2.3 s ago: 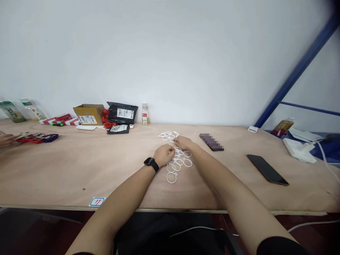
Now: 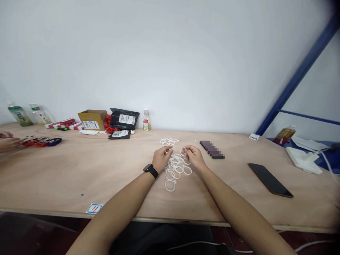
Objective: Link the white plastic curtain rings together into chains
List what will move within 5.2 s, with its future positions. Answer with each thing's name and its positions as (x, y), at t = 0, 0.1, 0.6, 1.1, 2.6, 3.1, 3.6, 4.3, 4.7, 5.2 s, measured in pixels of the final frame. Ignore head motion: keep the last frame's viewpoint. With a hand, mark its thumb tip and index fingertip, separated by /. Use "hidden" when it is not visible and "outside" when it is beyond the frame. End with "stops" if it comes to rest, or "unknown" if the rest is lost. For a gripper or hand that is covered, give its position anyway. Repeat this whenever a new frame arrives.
white plastic curtain ring: hidden hidden hidden hidden (178, 143) (177, 151) (182, 149) (181, 149) (182, 150) (186, 153)
white plastic curtain ring: hidden hidden hidden hidden hidden (174, 151) (168, 151) stops

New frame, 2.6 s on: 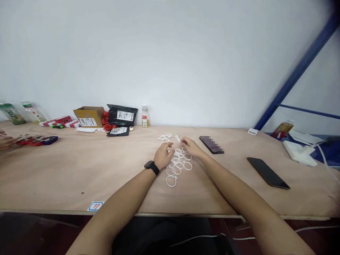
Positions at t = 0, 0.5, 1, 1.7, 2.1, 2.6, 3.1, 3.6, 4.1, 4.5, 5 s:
white plastic curtain ring: (178, 140) (177, 148) (183, 145) (181, 145) (182, 146) (186, 149) hidden hidden hidden hidden hidden
white plastic curtain ring: hidden (174, 147) (168, 147) (168, 147) (168, 147) (166, 147) (166, 146) (166, 146) (172, 152) hidden hidden
left hand: (173, 149)/(174, 143) (175, 147)/(175, 143) (169, 144)/(170, 141) (169, 144)/(170, 142) (168, 144)/(169, 142) (165, 145)/(169, 146) (164, 146)/(169, 142) (161, 144)/(166, 143) (171, 154)/(175, 151) (172, 152)/(176, 146) (167, 142)/(166, 141)
right hand: (181, 143)/(180, 143) (179, 146)/(179, 148) (182, 145)/(183, 142) (183, 144)/(184, 142) (187, 145)/(184, 143) (189, 147)/(184, 142) (179, 142)/(176, 138) unknown

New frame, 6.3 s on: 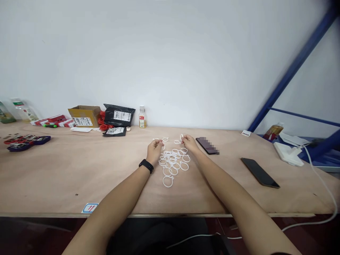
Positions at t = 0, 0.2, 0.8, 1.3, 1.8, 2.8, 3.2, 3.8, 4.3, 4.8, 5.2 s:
white plastic curtain ring: (182, 138) (185, 138) (189, 145) (188, 143) (186, 143) (182, 145) (186, 149) hidden hidden hidden hidden
left hand: (162, 142)/(162, 141) (162, 144)/(164, 142) (162, 144)/(164, 142) (161, 143)/(162, 143) (161, 145)/(164, 144) (160, 146)/(165, 144) (162, 145)/(162, 143) (158, 146)/(163, 146) (168, 157)/(173, 156) (155, 142)/(157, 138) (155, 139)/(155, 140)
right hand: (181, 138)/(181, 140) (183, 141)/(184, 140) (190, 141)/(191, 140) (187, 145)/(187, 138) (186, 143)/(186, 140) (186, 146)/(183, 142) (191, 147)/(186, 145) (185, 146)/(181, 143) (179, 148)/(176, 145) (181, 145)/(179, 143) (182, 140)/(181, 139)

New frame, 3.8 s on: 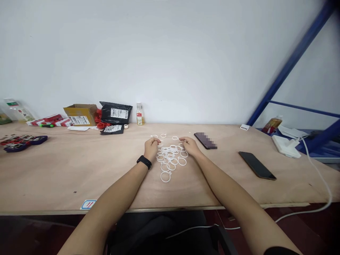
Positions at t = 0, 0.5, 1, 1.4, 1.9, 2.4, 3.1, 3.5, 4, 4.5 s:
white plastic curtain ring: (175, 138) (174, 138) (177, 140) (181, 137) (178, 143) (178, 144) (178, 146) hidden hidden hidden
white plastic curtain ring: (164, 135) (164, 135) (164, 135) (164, 135) (164, 135) (164, 135) (164, 135) (164, 135) (164, 135) (177, 131)
left hand: (156, 142)/(160, 143) (166, 153)/(170, 152) (153, 138)/(155, 135) (152, 136)/(153, 137) (155, 140)/(157, 137) (156, 143)/(158, 142) (157, 141)/(158, 140) (157, 143)/(157, 140) (158, 142)/(159, 139) (159, 142)/(160, 138)
right hand: (183, 142)/(179, 139) (177, 144)/(174, 141) (179, 141)/(177, 139) (179, 136)/(179, 134) (177, 142)/(176, 140) (179, 144)/(176, 143) (181, 147)/(175, 142) (178, 143)/(174, 140) (168, 138)/(164, 134) (179, 135)/(177, 134)

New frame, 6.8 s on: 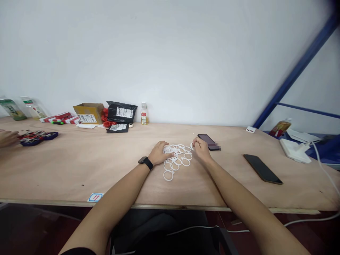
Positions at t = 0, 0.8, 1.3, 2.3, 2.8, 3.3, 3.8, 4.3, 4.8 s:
white plastic curtain ring: (192, 146) (187, 142) (188, 138) (190, 145) (190, 147) (190, 148) (190, 149) hidden hidden
left hand: (173, 154)/(169, 145) (176, 160)/(172, 146) (176, 167)/(171, 144) (176, 161)/(171, 146) (177, 168)/(172, 145) (176, 163)/(173, 147) (176, 162)/(173, 147) (177, 167)/(172, 145) (175, 156)/(171, 147)
right hand: (196, 144)/(194, 146) (192, 143)/(187, 140) (191, 143)/(187, 138) (189, 144)/(187, 143) (193, 145)/(188, 146) (195, 145)/(192, 146) (193, 147)/(187, 145) (181, 151)/(180, 143) (177, 156)/(173, 148)

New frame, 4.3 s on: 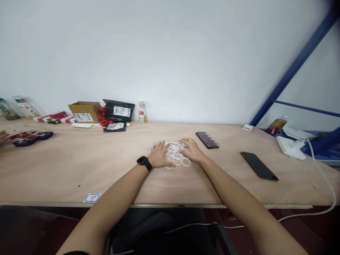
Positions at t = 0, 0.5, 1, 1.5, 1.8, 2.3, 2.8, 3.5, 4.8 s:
pile of white curtain rings: (175, 154) (172, 155) (173, 156) (170, 158) stops
white plastic curtain ring: hidden hidden hidden (167, 143) (169, 144) (170, 145) (169, 145) (185, 140) (187, 140)
left hand: (175, 166)/(170, 144) (173, 155)/(170, 145) (166, 151)/(167, 149) (168, 143)/(168, 145) (170, 145)/(171, 146) (170, 146)/(169, 147) (169, 145)/(169, 146) (159, 149)/(163, 145) (168, 146)/(169, 144)
right hand: (179, 150)/(178, 142) (176, 154)/(172, 147) (174, 146)/(172, 144) (171, 146)/(167, 141) (171, 145)/(170, 143) (171, 145)/(170, 145) (170, 146)/(169, 144) (185, 142)/(183, 138) (170, 147)/(168, 145)

